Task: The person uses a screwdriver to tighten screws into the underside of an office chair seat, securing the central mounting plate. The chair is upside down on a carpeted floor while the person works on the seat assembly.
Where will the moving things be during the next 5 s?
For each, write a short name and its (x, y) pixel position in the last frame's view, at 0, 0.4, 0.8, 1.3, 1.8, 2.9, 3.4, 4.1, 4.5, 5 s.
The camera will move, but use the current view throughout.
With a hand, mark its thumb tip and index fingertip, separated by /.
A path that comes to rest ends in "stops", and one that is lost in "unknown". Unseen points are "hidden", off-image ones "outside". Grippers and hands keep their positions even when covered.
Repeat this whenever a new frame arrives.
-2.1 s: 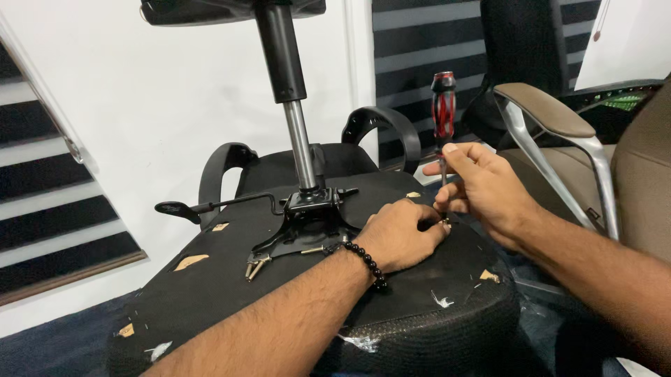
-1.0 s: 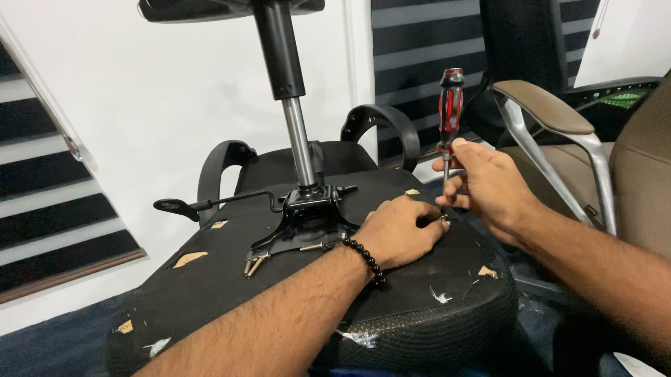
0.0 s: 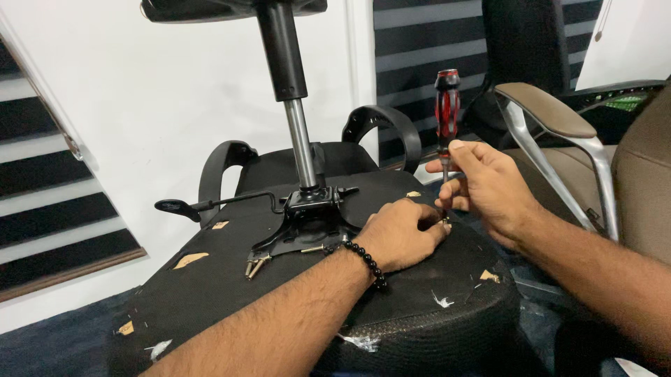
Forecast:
red and black screwdriver: (447, 133) (454, 131) (460, 132) (460, 131) (447, 131) (462, 132) stops
left hand: (449, 231)/(439, 231) (448, 230)/(440, 223) stops
right hand: (454, 143)/(445, 155) (455, 144)/(449, 153) (452, 147)/(461, 149) (452, 145)/(460, 149) (454, 142)/(443, 158) (463, 144)/(451, 151) (465, 141)/(447, 160) (451, 146)/(455, 146) (460, 142)/(448, 156) (457, 144)/(455, 146)

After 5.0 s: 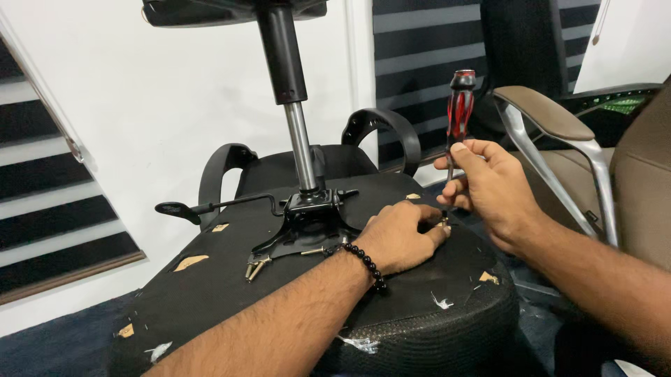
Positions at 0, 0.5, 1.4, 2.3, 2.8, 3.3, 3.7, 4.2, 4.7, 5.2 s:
right hand: (456, 147)/(454, 149) (448, 148)/(438, 161) (456, 143)/(444, 149) (456, 145)/(456, 148) (449, 150)/(452, 151) (453, 148)/(459, 152) (456, 147)/(453, 153) (457, 145)/(447, 153) (454, 144)/(458, 148) (457, 144)/(445, 152)

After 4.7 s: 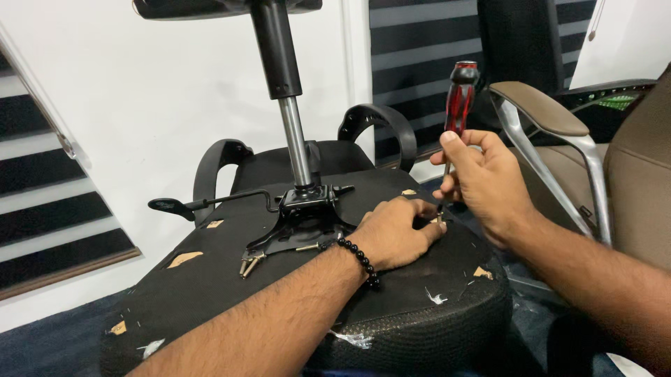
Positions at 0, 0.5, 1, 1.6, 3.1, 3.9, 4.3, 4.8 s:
right hand: (451, 139)/(454, 144) (454, 139)/(441, 148) (461, 135)/(448, 143) (460, 136)/(447, 149) (459, 136)/(447, 145) (454, 138)/(448, 145) (449, 140)/(452, 148) (451, 142)/(459, 143)

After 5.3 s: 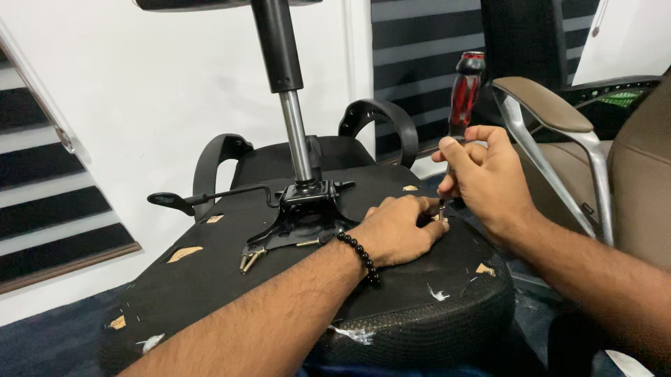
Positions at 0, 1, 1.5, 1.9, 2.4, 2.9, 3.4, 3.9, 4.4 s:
red and black screwdriver: (458, 123) (453, 122) (468, 122) (468, 122) (476, 124) (464, 122) (448, 121) (452, 120) (454, 121)
left hand: (447, 228)/(434, 215) (450, 226)/(432, 211) (454, 230)/(436, 216) (459, 227)/(436, 211) (458, 224)/(443, 224) (465, 224)/(442, 238) (468, 232)/(438, 243) stops
right hand: (449, 143)/(460, 137) (451, 137)/(446, 143) (458, 135)/(463, 136) (452, 138)/(456, 139) (459, 135)/(462, 139) (464, 131)/(454, 138) (454, 129)/(442, 143) (457, 125)/(452, 141) (460, 126)/(446, 140)

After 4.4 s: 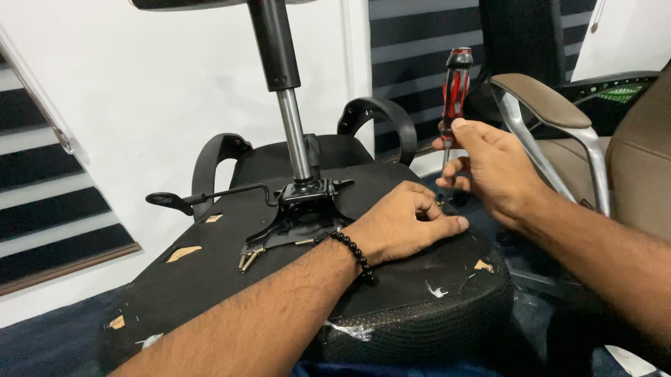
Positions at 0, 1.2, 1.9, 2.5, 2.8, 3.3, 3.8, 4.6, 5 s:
right hand: (457, 122)/(443, 137) (445, 130)/(452, 131) (449, 130)/(446, 138) (460, 122)/(446, 138) (447, 132)/(454, 134) (443, 133)/(443, 134) (443, 131)/(437, 149) (448, 129)/(444, 138) (443, 134)/(453, 130)

